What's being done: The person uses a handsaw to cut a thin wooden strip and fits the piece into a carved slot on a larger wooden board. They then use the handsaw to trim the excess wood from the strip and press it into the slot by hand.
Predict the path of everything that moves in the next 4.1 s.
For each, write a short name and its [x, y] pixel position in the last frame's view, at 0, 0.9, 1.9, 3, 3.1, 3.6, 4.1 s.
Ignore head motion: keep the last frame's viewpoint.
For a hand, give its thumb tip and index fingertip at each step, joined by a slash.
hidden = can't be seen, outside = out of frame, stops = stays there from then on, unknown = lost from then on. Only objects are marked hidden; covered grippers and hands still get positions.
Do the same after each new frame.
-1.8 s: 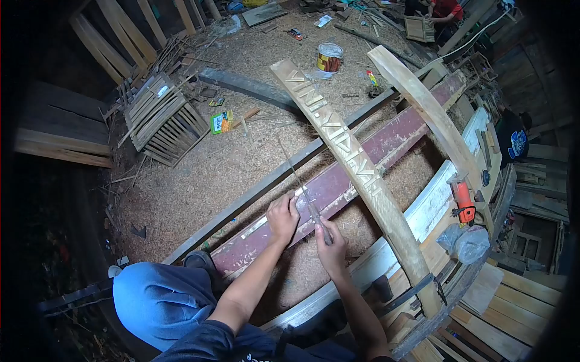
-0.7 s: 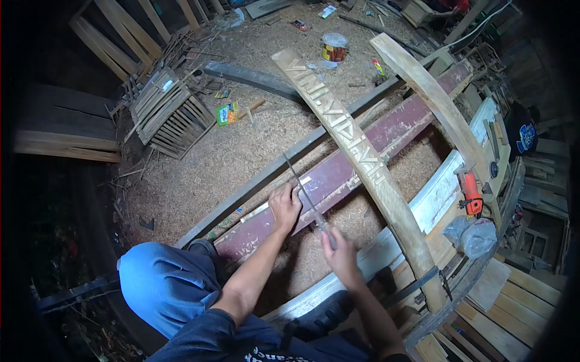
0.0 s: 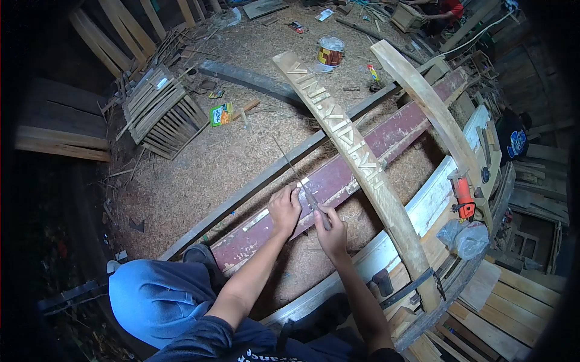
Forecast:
narrow handsaw with wooden handle: [302, 184] [311, 204] [317, 177] [253, 178] [291, 174] [356, 125] [360, 129]
thin pale wooden strip: [266, 213] [266, 211] [216, 185] [214, 200] [214, 197] [212, 193] [220, 181]
left hand: [295, 187]/[293, 185] [297, 188]/[295, 184] [280, 133]/[279, 130] [263, 148]/[263, 145] [268, 147]/[267, 142] [299, 194]/[296, 179] [309, 217]/[310, 198]
right hand: [316, 212]/[318, 205] [327, 235]/[329, 227] [342, 251]/[351, 234] [294, 255]/[303, 237] [313, 243]/[323, 224] [357, 211]/[363, 189] [341, 220]/[350, 201]

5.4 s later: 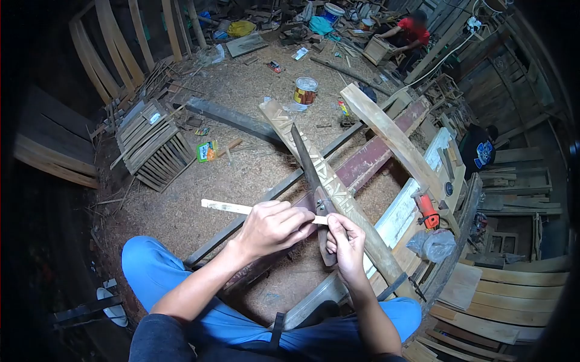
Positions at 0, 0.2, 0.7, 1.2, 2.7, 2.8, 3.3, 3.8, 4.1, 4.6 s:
narrow handsaw with wooden handle: [314, 186] [320, 185] [324, 182] [328, 172] [315, 185] [321, 182] [284, 214] [286, 230] stops
thin pale wooden strip: [249, 211] [249, 211] [249, 211] [251, 205] [244, 227] [242, 226] [250, 235] [253, 242] stops
left hand: [309, 225]/[308, 214] [309, 226]/[307, 216] [307, 223]/[306, 214] [304, 218]/[304, 205] [297, 213]/[295, 216] [293, 206]/[291, 209] [279, 211]/[276, 213] [282, 225]/[275, 226] stops
right hand: [331, 216]/[322, 213] [332, 215]/[323, 215] [326, 215]/[324, 209] [322, 216]/[324, 207] [322, 210]/[340, 189] [323, 213]/[343, 193] [295, 242]/[302, 229] [299, 254]/[301, 245] stops

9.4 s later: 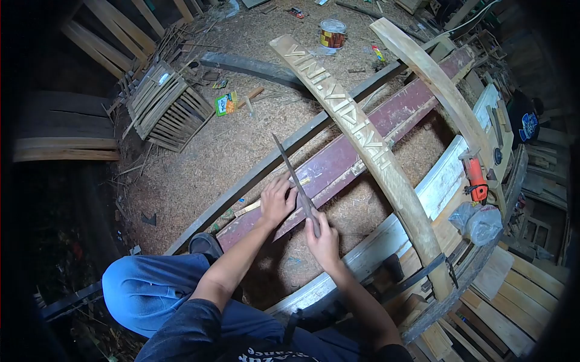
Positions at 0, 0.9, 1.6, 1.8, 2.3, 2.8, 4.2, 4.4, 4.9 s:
right hand: [309, 218]/[312, 208] [306, 216]/[310, 206] [306, 213]/[309, 204] [311, 220]/[314, 211] [312, 219]/[314, 207] [310, 220]/[312, 211] [310, 224]/[313, 213] stops

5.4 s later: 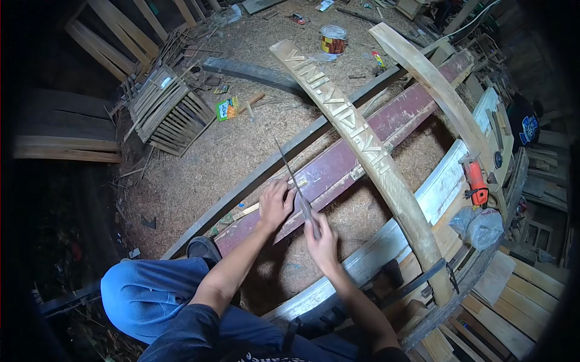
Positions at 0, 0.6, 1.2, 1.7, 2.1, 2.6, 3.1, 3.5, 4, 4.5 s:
narrow handsaw with wooden handle: [298, 190] [300, 197] [326, 157] [454, 96] [433, 2] outside [281, 78] [357, 48] [295, 86] [269, 134]
thin pale wooden strip: [256, 206] [256, 206] [263, 205] [248, 182] [141, 153] [108, 156] [160, 143] [171, 164] [182, 120] [174, 133]
left hand: [293, 189]/[289, 186] [293, 188]/[289, 184] [294, 191]/[292, 185] [361, 189]/[374, 137] [291, 207]/[273, 174] [213, 216]/[191, 204] [263, 201]/[272, 160] [282, 172]/[275, 154] [287, 199]/[277, 158] [284, 205]/[285, 172]
right hand: [307, 220]/[311, 210] [310, 226]/[315, 216] [333, 198]/[343, 186] [405, 200]/[411, 168] [374, 211]/[391, 185] [313, 236]/[333, 198] [314, 198]/[336, 177] [326, 166]/[340, 161] [325, 188]/[331, 172] [315, 200]/[303, 194]

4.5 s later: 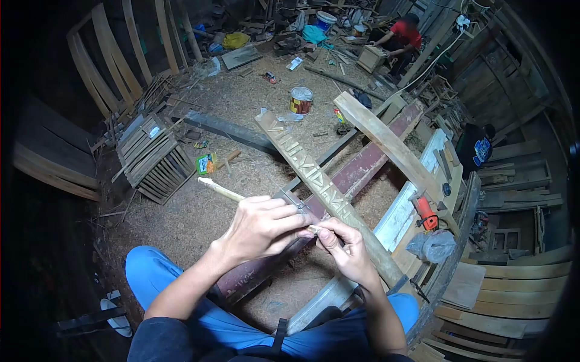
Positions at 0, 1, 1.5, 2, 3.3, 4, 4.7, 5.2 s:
narrow handsaw with wooden handle: [295, 203] [338, 173] [313, 200] [314, 185] [315, 186] [312, 193] [316, 205] [325, 193]
thin pale wooden strip: [241, 199] [243, 232] [237, 212] [232, 211] [253, 206] [257, 213] [263, 215] [248, 204]
left hand: [304, 234]/[304, 219] [305, 222]/[302, 214] [312, 232]/[305, 221] [308, 227]/[298, 221] [303, 228]/[298, 220] [297, 227]/[294, 222] [307, 232]/[308, 216] [303, 230]/[306, 201]
right hand: [319, 230]/[310, 229] [318, 217]/[324, 215] [323, 228]/[317, 223] [322, 230]/[322, 223] [318, 227]/[323, 212] [315, 224]/[316, 215] [318, 227]/[321, 216] [324, 225]/[329, 215]

